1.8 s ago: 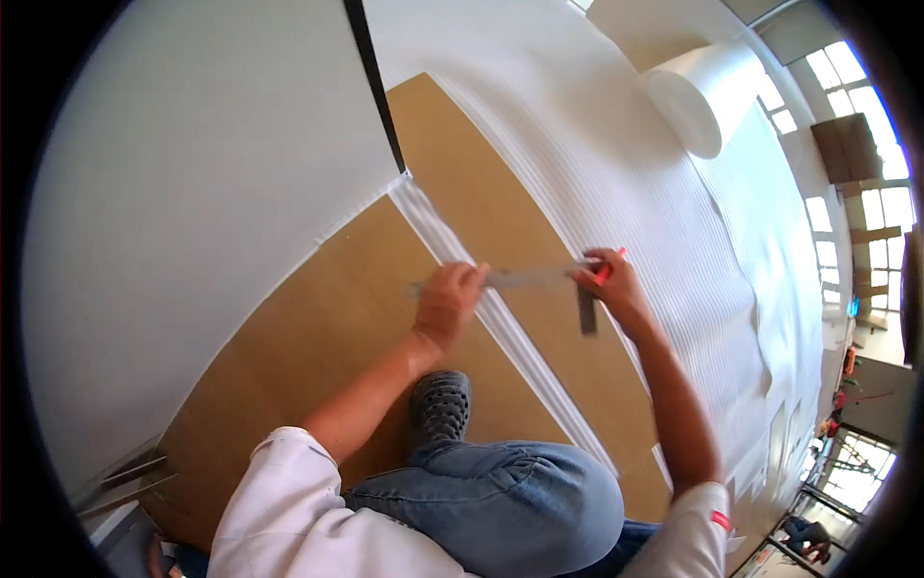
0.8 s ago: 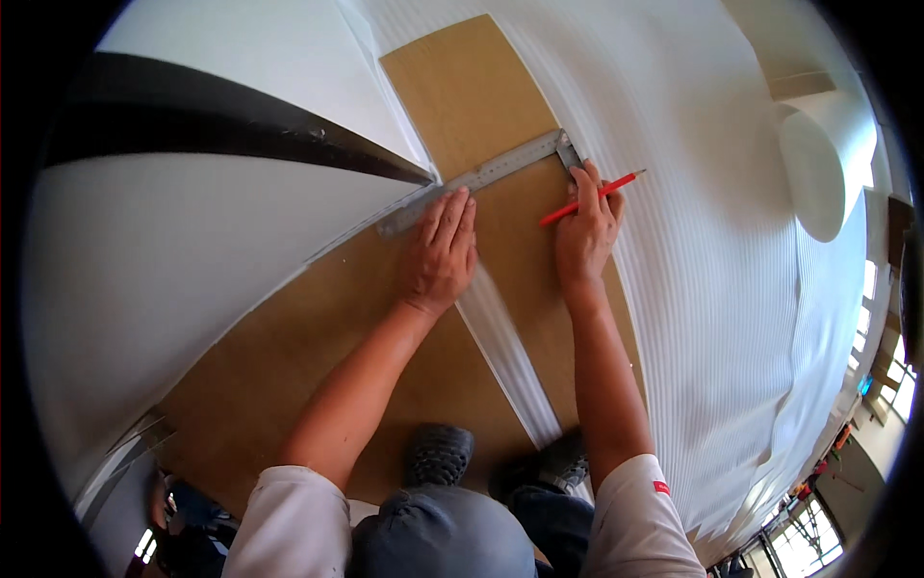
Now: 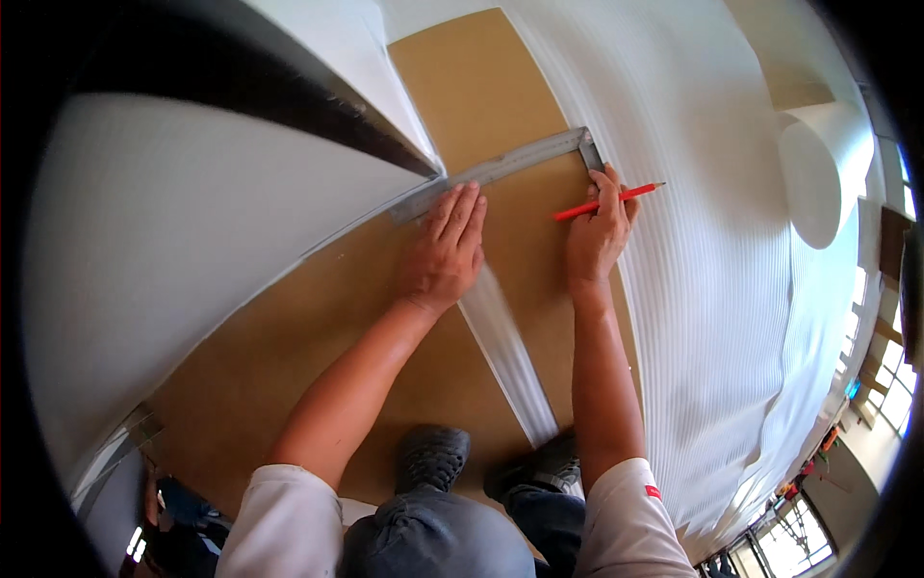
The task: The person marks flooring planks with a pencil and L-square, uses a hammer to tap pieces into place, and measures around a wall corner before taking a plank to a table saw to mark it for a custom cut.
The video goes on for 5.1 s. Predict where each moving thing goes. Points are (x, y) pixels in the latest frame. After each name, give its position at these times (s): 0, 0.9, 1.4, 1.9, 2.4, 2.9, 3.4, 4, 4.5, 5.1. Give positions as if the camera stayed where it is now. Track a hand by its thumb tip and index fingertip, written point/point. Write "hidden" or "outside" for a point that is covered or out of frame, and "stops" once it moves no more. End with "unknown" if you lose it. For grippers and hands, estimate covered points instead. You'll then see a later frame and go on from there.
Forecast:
metal L-square: (517, 158) (515, 159) (493, 173) (551, 145) (549, 145) (496, 170) (527, 154) (540, 154) (519, 159) (534, 155)
red pencil: (609, 201) (610, 199) (546, 169) (503, 151) (497, 154) (537, 138) (450, 139) (399, 51) (606, 133) (625, 165)
right hand: (598, 197)/(596, 177) (598, 201)/(596, 176) (549, 149)/(528, 139) (474, 155)/(486, 160) (471, 158)/(479, 163) (509, 136)/(515, 148) (449, 170)/(457, 194) (399, 76)/(381, 85) (589, 139)/(597, 130) (615, 166)/(627, 161)

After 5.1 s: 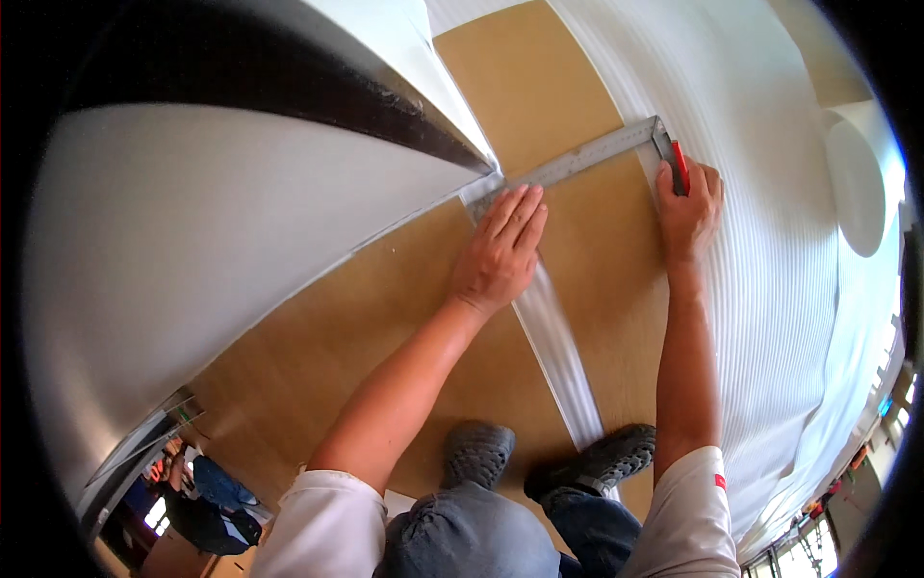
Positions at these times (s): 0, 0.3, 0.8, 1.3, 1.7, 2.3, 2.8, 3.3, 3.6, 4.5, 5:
metal L-square: (589, 153) (586, 153) (584, 152) (585, 152) (587, 150) (586, 152) (587, 150) (587, 150) (613, 141) (617, 138) (650, 123)
red pencil: (680, 165) (677, 166) (672, 168) (671, 168) (673, 169) (672, 168) (671, 167) (670, 167) (702, 160) (705, 156) (611, 133)
right hand: (671, 166)/(682, 160) (670, 165)/(682, 159) (667, 167)/(680, 157) (668, 168)/(680, 157) (670, 169)/(682, 156) (668, 169)/(680, 156) (667, 169)/(680, 157) (669, 170)/(681, 157) (692, 157)/(703, 148) (700, 155)/(714, 147) (575, 132)/(571, 136)

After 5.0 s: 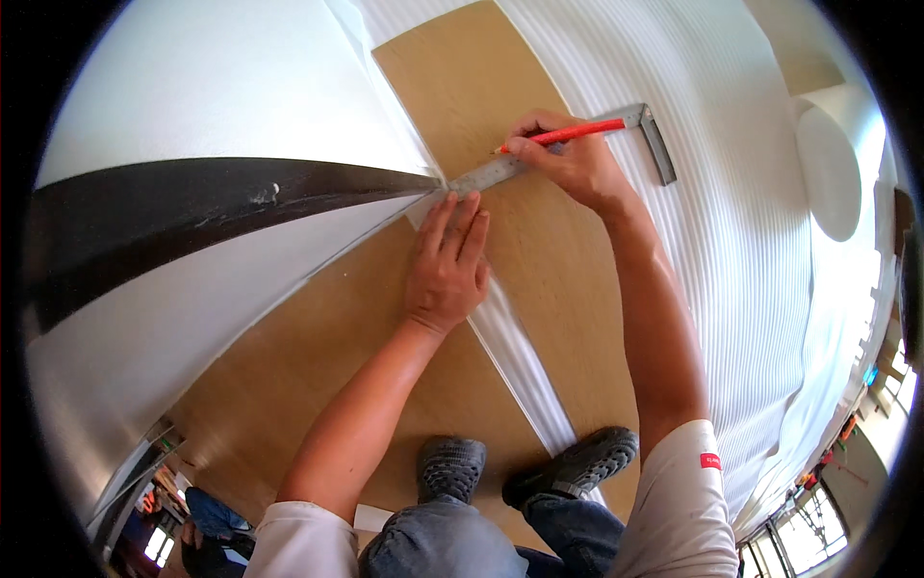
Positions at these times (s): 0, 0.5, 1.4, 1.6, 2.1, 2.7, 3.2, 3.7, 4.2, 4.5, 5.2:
metal L-square: (603, 121) (605, 128) (560, 142) (568, 139) (542, 59) (507, 23) (506, 20) (522, 19) (518, 17) (478, 34) (617, 111)
red pencil: (560, 136) (554, 137) (634, 165) (657, 169) (626, 95) (601, 64) (606, 60) (474, 15) (470, 18) (517, 23) (700, 181)
left hand: (474, 255)/(481, 215) (472, 256)/(480, 214) (470, 253)/(479, 212) (467, 248)/(477, 211) (503, 144)/(471, 106) (476, 86)/(429, 63) (485, 86)/(433, 62) (483, 94)/(432, 67) (482, 93)/(432, 65) (483, 90)/(434, 63) (511, 95)/(509, 69)
right hand: (522, 138)/(518, 141) (516, 144)/(519, 147) (598, 111)/(597, 106) (645, 149)/(663, 132) (620, 81)/(630, 68) (594, 51)/(597, 34) (599, 40)/(598, 22) (437, 24)/(442, 32) (436, 25)/(443, 31) (479, 10)/(483, 5) (708, 157)/(720, 151)

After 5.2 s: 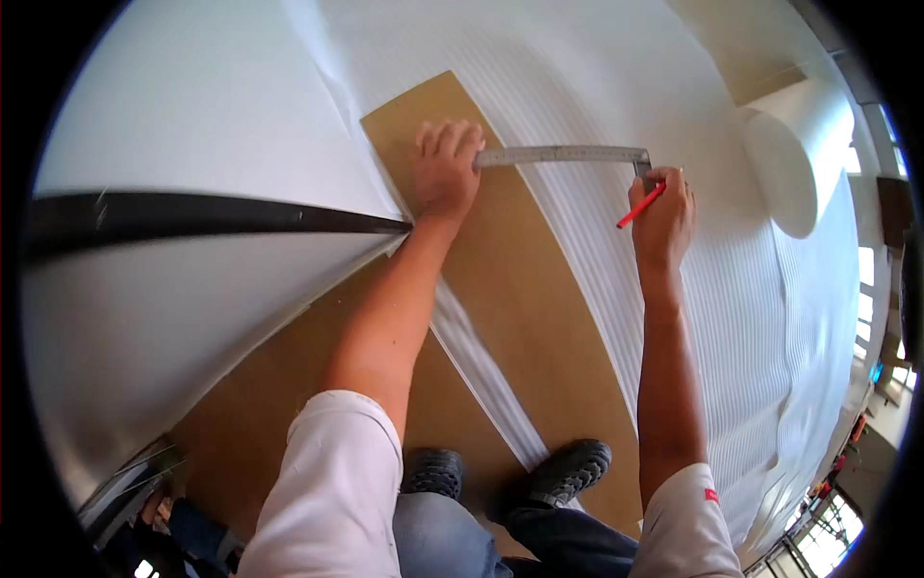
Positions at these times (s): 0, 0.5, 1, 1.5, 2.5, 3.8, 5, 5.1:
metal L-square: (563, 153) (582, 249) (455, 141) (441, 126) (402, 125) (412, 135) stops
red pencil: (642, 204) (647, 217) (506, 209) (493, 189) (518, 219) (482, 245) stops
left hand: (478, 149)/(475, 128) (564, 337)/(560, 334) (489, 222)/(490, 224) (465, 196)/(465, 173) (432, 172)/(413, 141) (442, 219)/(414, 153) stops
right hand: (648, 181)/(658, 174) (639, 194)/(647, 183) (497, 193)/(501, 185) (493, 177)/(494, 166) (515, 198)/(529, 209) (479, 235)/(488, 233) stops

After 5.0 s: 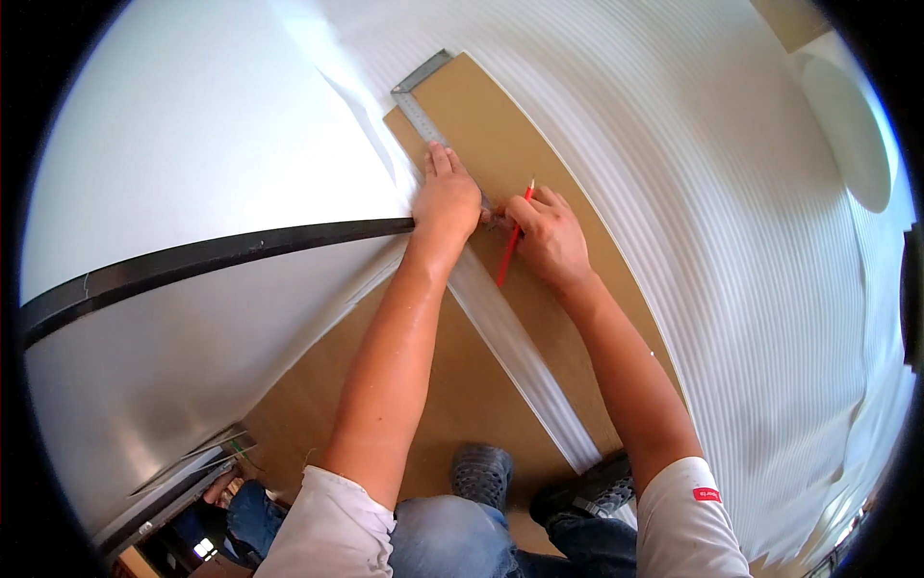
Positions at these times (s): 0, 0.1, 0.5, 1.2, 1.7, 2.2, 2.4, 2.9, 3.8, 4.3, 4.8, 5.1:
metal L-square: (427, 130) (427, 129) (427, 128) (423, 130) (438, 133) (436, 132) (439, 126) (432, 127) (523, 46) (532, 57) stops
red pencil: (515, 234) (516, 235) (515, 235) (558, 204) (441, 95) (467, 133) (522, 174) (540, 210) (592, 100) (625, 270) (640, 227) (638, 234)
long wooden flooring plank: (549, 321) (549, 321) (549, 321) (549, 321) (549, 321) (549, 321) (549, 321) (549, 321) (549, 321) (549, 321) (575, 312) (568, 323)
left hand: (481, 214)/(444, 151) (480, 214)/(445, 152) (482, 214)/(445, 151) (478, 221)/(446, 154) (474, 190)/(452, 153) (472, 197)/(450, 151) (490, 206)/(461, 145) (489, 212)/(451, 147) (475, 352)/(482, 330) (474, 359)/(483, 332) (484, 350)/(488, 326) (534, 299)/(526, 294)
right hand: (509, 223)/(514, 220) (509, 223)/(514, 220) (511, 223)/(516, 220) (527, 178)/(521, 170) (424, 94)/(429, 96) (452, 132)/(455, 133) (505, 176)/(511, 183) (526, 212)/(528, 196) (567, 113)/(581, 101) (617, 259)/(628, 250) (613, 221)/(636, 228) (624, 228)/(637, 232)

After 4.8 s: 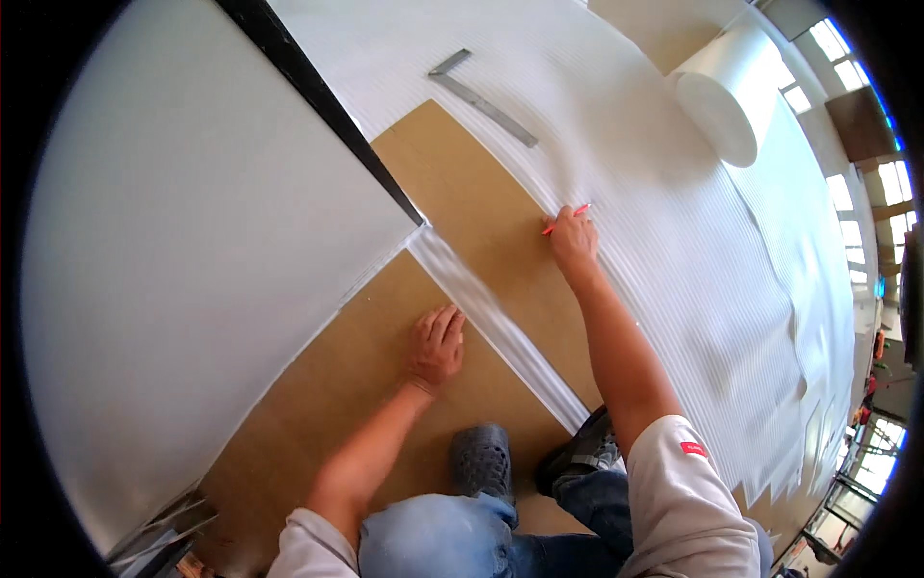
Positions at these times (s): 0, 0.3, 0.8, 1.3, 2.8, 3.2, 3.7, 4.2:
red pencil: (567, 218) (567, 223) (554, 223) (596, 192) hidden hidden hidden hidden
long wooden flooring plank: (537, 275) (536, 280) (537, 282) (601, 320) hidden hidden hidden hidden
left hand: (463, 334)/(465, 309) (497, 282)/(488, 285) (479, 267)/(474, 273) (492, 223)/(493, 244) unknown
right hand: (546, 217)/(564, 221) (556, 220)/(566, 223) (547, 223)/(553, 225) (576, 186)/(589, 199) unknown

